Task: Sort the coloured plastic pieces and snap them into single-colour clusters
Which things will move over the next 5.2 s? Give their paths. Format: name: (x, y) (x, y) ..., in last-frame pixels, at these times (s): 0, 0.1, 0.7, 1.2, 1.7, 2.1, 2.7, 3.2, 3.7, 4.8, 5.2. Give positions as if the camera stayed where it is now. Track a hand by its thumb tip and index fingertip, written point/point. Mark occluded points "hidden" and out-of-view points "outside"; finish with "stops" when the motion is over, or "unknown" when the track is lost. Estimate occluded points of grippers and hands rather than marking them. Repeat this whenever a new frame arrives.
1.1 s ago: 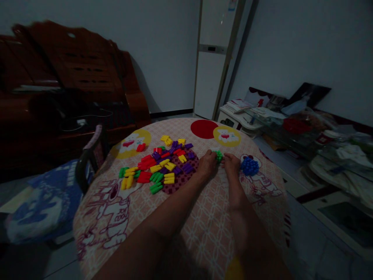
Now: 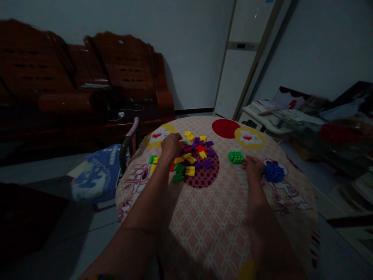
green plastic piece: (180, 168) (180, 168) (180, 168) (180, 168) (180, 168) (194, 164) (214, 159) (229, 155) stops
red plastic piece: (168, 166) (168, 166) (175, 167) (165, 181) stops
left hand: (182, 143)/(181, 141) (166, 146)/(163, 146) (175, 152)/(173, 150) (188, 149)/(190, 142) (174, 155)/(177, 150) (184, 174)/(187, 167) (209, 156)/(212, 155) (224, 154)/(227, 153) (227, 164)/(226, 152) (186, 152)/(185, 146) (180, 160)/(179, 151)

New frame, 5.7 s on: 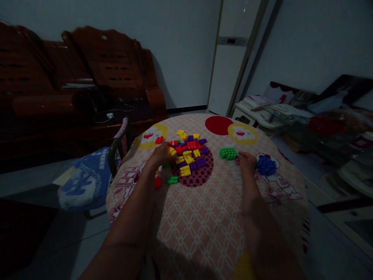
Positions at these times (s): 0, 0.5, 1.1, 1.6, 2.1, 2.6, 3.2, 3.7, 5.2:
green plastic piece: hidden (165, 150) (224, 154) (226, 155) hidden hidden hidden hidden hidden
green plastic piece: (178, 142) (178, 142) (178, 142) (178, 142) (178, 142) (178, 142) (234, 155) (234, 157) hidden
left hand: (176, 159)/(172, 147) (168, 157)/(166, 149) (221, 158)/(224, 153) (224, 161)/(227, 155) (210, 150)/(215, 145) (174, 144)/(175, 142) (232, 161)/(233, 155) (236, 161)/(236, 160) (171, 178)/(175, 174)

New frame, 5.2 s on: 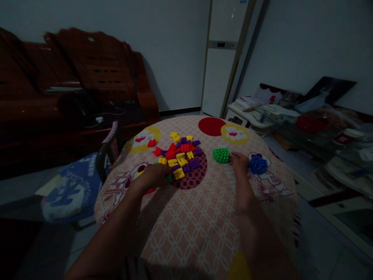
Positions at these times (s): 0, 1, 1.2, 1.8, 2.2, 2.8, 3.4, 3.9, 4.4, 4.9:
green plastic piece: (169, 178) (221, 149) (223, 149) hidden hidden hidden hidden hidden hidden hidden
green plastic piece: (157, 166) (157, 166) (157, 166) (160, 156) (162, 151) (213, 145) (215, 149) hidden hidden hidden
left hand: (165, 182)/(168, 178) (219, 145)/(221, 144) (222, 144)/(221, 146) (161, 165)/(157, 161) (161, 153)/(160, 154) (210, 146)/(212, 144) (201, 143)/(205, 141) (171, 142)/(173, 139) (181, 147)/(183, 143) (179, 157)/(180, 155)
right hand: (231, 156)/(230, 152) (231, 156)/(230, 152) (231, 156)/(230, 152) (231, 155)/(230, 152) (230, 155)/(229, 152) (231, 156)/(230, 152) (231, 155)/(230, 152) (234, 161)/(232, 156) (230, 174)/(228, 171) (229, 174)/(227, 171)

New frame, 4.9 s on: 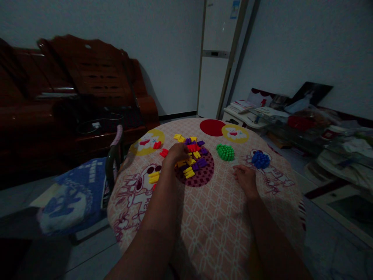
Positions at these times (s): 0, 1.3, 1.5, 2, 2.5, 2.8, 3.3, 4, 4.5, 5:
yellow plastic piece: hidden hidden hidden (217, 160) (224, 171) (226, 170) (229, 168) (229, 168) (229, 168) (232, 166)
left hand: (186, 157)/(187, 155) (197, 157)/(197, 154) (191, 163)/(192, 161) (216, 165)/(219, 156) (223, 177)/(229, 171) (222, 172)/(227, 167) (225, 170)/(229, 167) (228, 171)/(231, 166) (194, 168)/(196, 162) (192, 166)/(194, 163)

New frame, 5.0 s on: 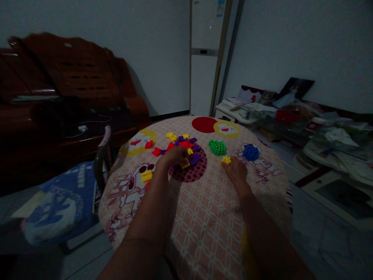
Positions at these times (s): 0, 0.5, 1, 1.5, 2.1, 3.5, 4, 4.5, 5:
yellow plastic piece: (185, 163) (221, 160) (222, 163) stops
yellow plastic piece: (173, 160) (173, 160) (173, 160) (173, 160) (173, 160) hidden (211, 164) (214, 167) (219, 164)
left hand: (185, 163)/(187, 160) (218, 164)/(218, 162) (216, 167)/(222, 163) (218, 167)/(221, 161) (215, 164)/(219, 158) (172, 160)/(173, 157) (207, 163)/(214, 162) (210, 169)/(212, 165) (215, 167)/(219, 164)
right hand: (223, 162)/(228, 160) (234, 156)/(230, 162) stops

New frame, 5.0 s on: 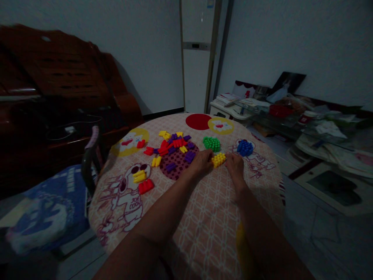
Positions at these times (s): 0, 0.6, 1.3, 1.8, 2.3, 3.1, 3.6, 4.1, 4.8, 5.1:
yellow plastic piece: (164, 135) (166, 136) (168, 136) (175, 165) stops
yellow plastic piece: (183, 149) (183, 149) (183, 149) (183, 149) (183, 149) (186, 151) (188, 156) (204, 155) (210, 159) (211, 159)
left hand: (209, 164)/(214, 161) (171, 137)/(171, 132) (169, 139)/(168, 136) (180, 142)/(179, 142) (182, 140)/(182, 136) (181, 166)/(181, 161) (188, 158)/(187, 157) (201, 158)/(202, 156) (208, 164)/(208, 160) (210, 165)/(209, 160)

